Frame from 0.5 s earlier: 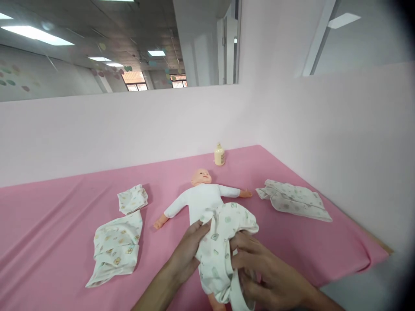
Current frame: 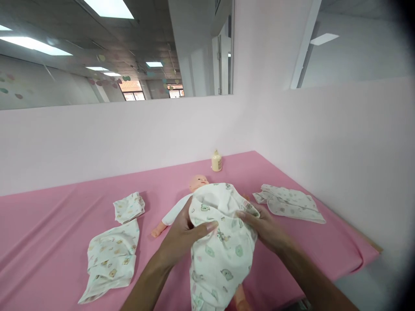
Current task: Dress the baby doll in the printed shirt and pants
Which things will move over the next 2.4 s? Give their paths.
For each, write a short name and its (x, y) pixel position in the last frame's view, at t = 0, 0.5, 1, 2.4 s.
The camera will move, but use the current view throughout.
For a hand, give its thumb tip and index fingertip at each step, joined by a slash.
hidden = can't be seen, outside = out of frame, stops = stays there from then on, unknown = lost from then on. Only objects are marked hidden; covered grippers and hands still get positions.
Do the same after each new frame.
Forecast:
green-print baby pants: (220, 242) (227, 230) (226, 227) (259, 204)
left hand: (216, 223)/(209, 199) (205, 202)/(204, 201) (206, 204)/(204, 206) (257, 188)/(231, 154)
right hand: (239, 213)/(232, 211) (268, 189)/(257, 185) (291, 183)/(299, 193) (274, 170)/(272, 175)

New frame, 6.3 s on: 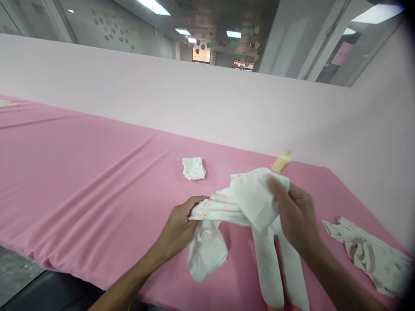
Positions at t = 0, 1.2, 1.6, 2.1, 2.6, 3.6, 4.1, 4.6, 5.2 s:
yellow-print baby shirt: (233, 212) (244, 202) (244, 212) (324, 262) (294, 293) (304, 301) (261, 264) (243, 249) (235, 233)
right hand: (271, 183)/(276, 202) (232, 221)/(225, 207) (256, 213)/(257, 226) (255, 237)/(253, 248) (287, 257)/(280, 259) (309, 245)/(334, 266) unknown

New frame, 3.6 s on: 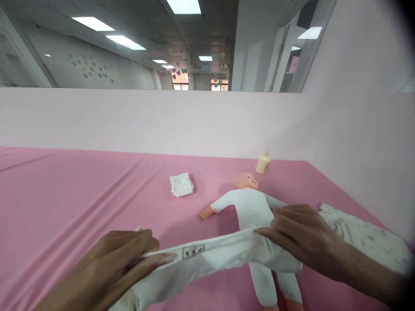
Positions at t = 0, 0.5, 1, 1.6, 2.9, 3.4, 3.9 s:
baby doll with white body: (256, 220) (256, 220) (256, 220) (256, 220) (272, 214) (280, 206) (291, 200)
yellow-print baby shirt: (207, 261) (205, 256) (204, 252) (206, 244) (201, 248) (223, 240) (240, 233)

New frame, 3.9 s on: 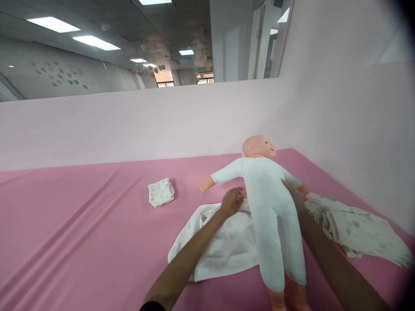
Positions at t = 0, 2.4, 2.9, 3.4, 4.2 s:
baby doll with white body: (270, 199) (246, 232) (247, 230) (246, 232) (253, 230)
yellow-print baby shirt: (220, 242) (204, 234) stops
left hand: (234, 190)/(234, 193) (225, 204)/(225, 205) (226, 214)/(226, 214) (185, 207)/(184, 206) (189, 199)/(183, 205)

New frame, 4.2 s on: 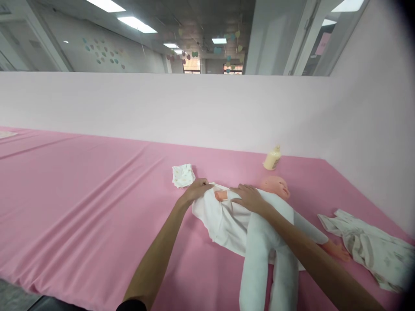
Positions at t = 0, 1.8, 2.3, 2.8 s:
yellow-print baby shirt: (226, 218) (236, 210) (235, 213) (235, 215)
left hand: (215, 186)/(207, 189) (221, 195)/(223, 187) (228, 194)/(231, 195) (235, 199)/(236, 198)
right hand: (233, 199)/(231, 188) (252, 184)/(249, 184) unknown

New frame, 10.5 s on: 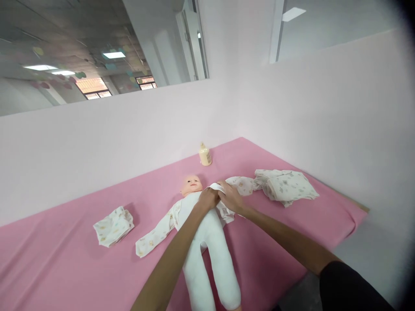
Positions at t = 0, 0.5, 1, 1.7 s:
yellow-print baby shirt: (224, 204) (223, 205) (224, 211) (226, 213)
left hand: (218, 197)/(220, 197) (178, 218)/(176, 213) (184, 236)/(183, 229) (165, 246)/(166, 235)
right hand: (222, 191)/(216, 186) (234, 219)/(233, 211) (225, 213)/(227, 217) (232, 221)/(232, 220)

